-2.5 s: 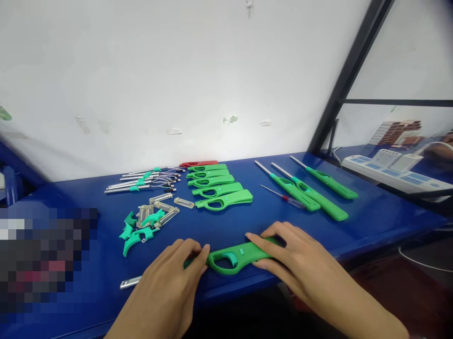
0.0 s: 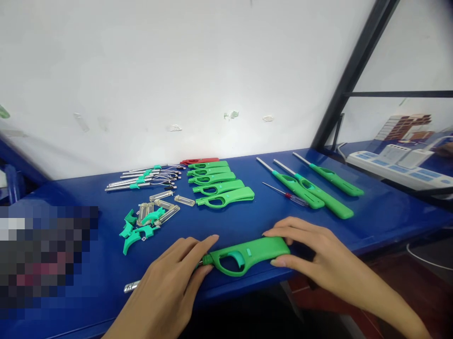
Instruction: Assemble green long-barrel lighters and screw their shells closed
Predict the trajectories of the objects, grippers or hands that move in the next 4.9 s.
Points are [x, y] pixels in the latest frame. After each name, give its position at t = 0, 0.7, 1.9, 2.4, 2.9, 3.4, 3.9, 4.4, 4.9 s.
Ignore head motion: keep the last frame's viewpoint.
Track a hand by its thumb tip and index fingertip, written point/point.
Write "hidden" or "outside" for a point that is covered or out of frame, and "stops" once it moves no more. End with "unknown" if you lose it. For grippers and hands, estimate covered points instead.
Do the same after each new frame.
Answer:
green long-barrel lighter: [230, 262] [230, 261] [230, 261] [226, 256] [228, 257] [228, 252] stops
green lighter shell half: [248, 253] [248, 249] [248, 252] [243, 248] [244, 248] [247, 245] stops
left hand: [205, 257]/[219, 236] [208, 256]/[220, 236] [207, 258]/[219, 251] [205, 252]/[216, 242] [231, 270]/[234, 233] [249, 256]/[252, 240] stops
right hand: [272, 258]/[264, 239] [272, 244]/[264, 235] [272, 253]/[266, 238] [277, 253]/[266, 238] [277, 252]/[265, 239] [275, 250]/[263, 240] [275, 251]/[264, 240] [276, 248]/[262, 237] [278, 245]/[265, 235]

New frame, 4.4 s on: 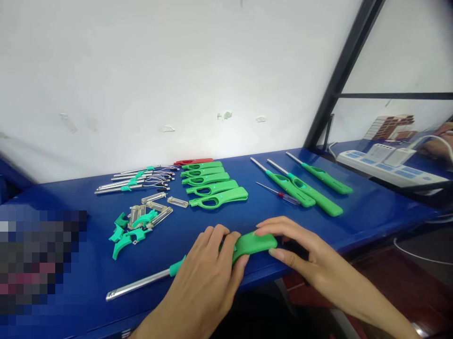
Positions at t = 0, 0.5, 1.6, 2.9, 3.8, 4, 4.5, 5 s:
green lighter shell half: [240, 245] [240, 244] [246, 249] [170, 227] [189, 231] stops
left hand: [243, 255]/[246, 239] [243, 255]/[246, 240] [247, 259]/[243, 243] [174, 242]/[181, 219] [186, 265]/[203, 256] [184, 264]/[204, 257] [178, 270]/[204, 256] [180, 269]/[201, 260]
right hand: [268, 248]/[254, 237] [270, 245]/[257, 234] [269, 257]/[255, 232] [271, 257]/[256, 234] [267, 252]/[255, 233] stops

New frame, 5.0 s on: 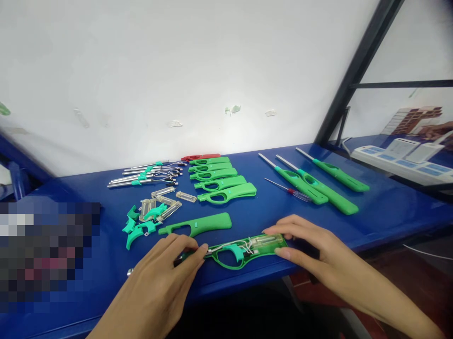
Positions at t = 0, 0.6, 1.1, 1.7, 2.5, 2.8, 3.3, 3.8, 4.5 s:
left hand: [190, 261]/[211, 253] [177, 264]/[220, 252] [181, 263]/[222, 255] [184, 268]/[224, 255] [202, 270]/[231, 245] [207, 270]/[233, 242] [212, 266]/[235, 246] [199, 251]/[225, 230] [197, 227]/[199, 218]
right hand: [274, 249]/[263, 237] [266, 252]/[254, 234] [251, 255]/[240, 250] [253, 256]/[241, 250] [253, 256]/[240, 250] [253, 255]/[241, 249] [252, 256]/[241, 250] [261, 247]/[248, 242] [265, 243]/[253, 247]

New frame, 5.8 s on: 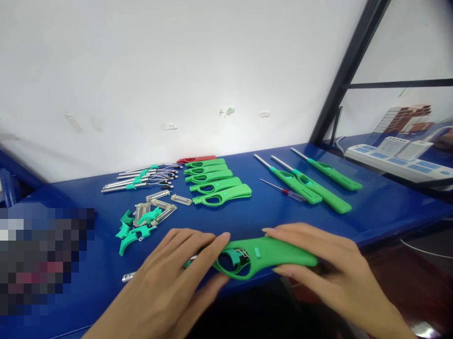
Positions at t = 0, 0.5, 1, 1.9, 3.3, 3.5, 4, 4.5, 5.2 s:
green long-barrel lighter: [226, 259] [226, 258] [225, 259] [226, 259] [234, 254] [237, 260] [236, 258] [235, 255] [231, 247]
green lighter shell half: [256, 254] [246, 250] [243, 253] [243, 253] [250, 259] [253, 266] [251, 263] [249, 260] hidden
left hand: [220, 272]/[233, 239] [200, 257]/[216, 246] [198, 258]/[212, 249] [199, 255]/[211, 259] [204, 256]/[215, 242] [198, 259]/[217, 246] [190, 256]/[220, 246] [187, 256]/[220, 245] [216, 258]/[224, 229]
right hand: [274, 263]/[265, 235] [265, 256]/[252, 235] [260, 260]/[248, 238] [263, 252]/[246, 239] [275, 261]/[269, 248] [280, 268]/[270, 253] [274, 274]/[265, 250] [267, 262]/[260, 245] [259, 252]/[250, 226]

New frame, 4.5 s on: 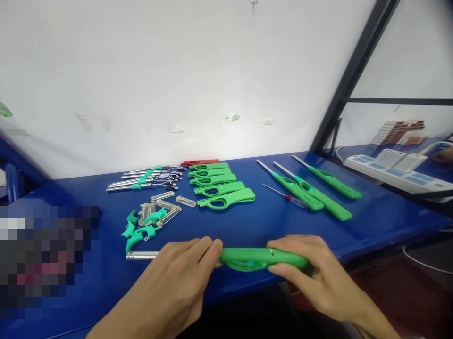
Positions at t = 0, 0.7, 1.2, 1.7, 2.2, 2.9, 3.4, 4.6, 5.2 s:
green long-barrel lighter: [241, 258] [236, 251] [237, 262] [234, 251] [229, 247] [225, 248] stops
left hand: [195, 257]/[227, 248] [224, 261]/[231, 232] [242, 265]/[247, 253] [231, 259]/[245, 236] [224, 253]/[235, 235] [148, 220]/[155, 219] [146, 210]/[156, 210] [133, 226]/[140, 229] [131, 226]/[139, 232]
right hand: [272, 266]/[265, 250] [264, 256]/[255, 230] [258, 269]/[252, 258] [259, 245]/[252, 242] [273, 236]/[265, 231] [296, 207]/[292, 203] [298, 206]/[293, 203] stops

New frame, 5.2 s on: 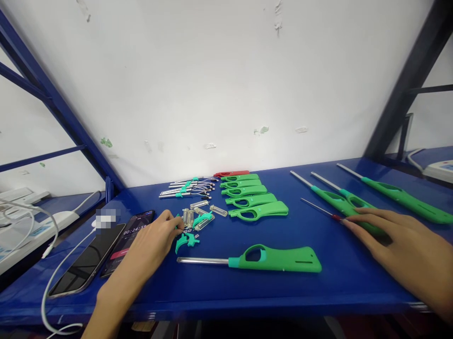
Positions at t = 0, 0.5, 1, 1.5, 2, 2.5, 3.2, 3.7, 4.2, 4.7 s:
green long-barrel lighter: [256, 259] [256, 259] [256, 259] [256, 259] [256, 259] [256, 259] [248, 258] [246, 257] [244, 257] [238, 257]
small red-handled screwdriver: [336, 218] [340, 213] [445, 198] [362, 203] [363, 203] [361, 207] [359, 222] [351, 224] [341, 225] [320, 218]
tiny screw: hidden hidden hidden [294, 232] [298, 234] [301, 240] hidden hidden hidden hidden
left hand: [177, 226]/[182, 232] [179, 223]/[177, 229] [270, 215]/[286, 220] [290, 233]/[299, 239] [292, 236]/[303, 243] [297, 239]/[311, 233] [304, 249]/[324, 236] [303, 249]/[322, 243] [302, 263]/[309, 250] [293, 257]/[298, 247]
right hand: [350, 224]/[345, 221] [357, 219]/[353, 216] outside [362, 188]/[364, 165] [369, 187]/[364, 157] [366, 193]/[351, 165] [347, 213]/[322, 204] [338, 214]/[315, 207] [314, 217]/[307, 206] [306, 205]/[293, 199]

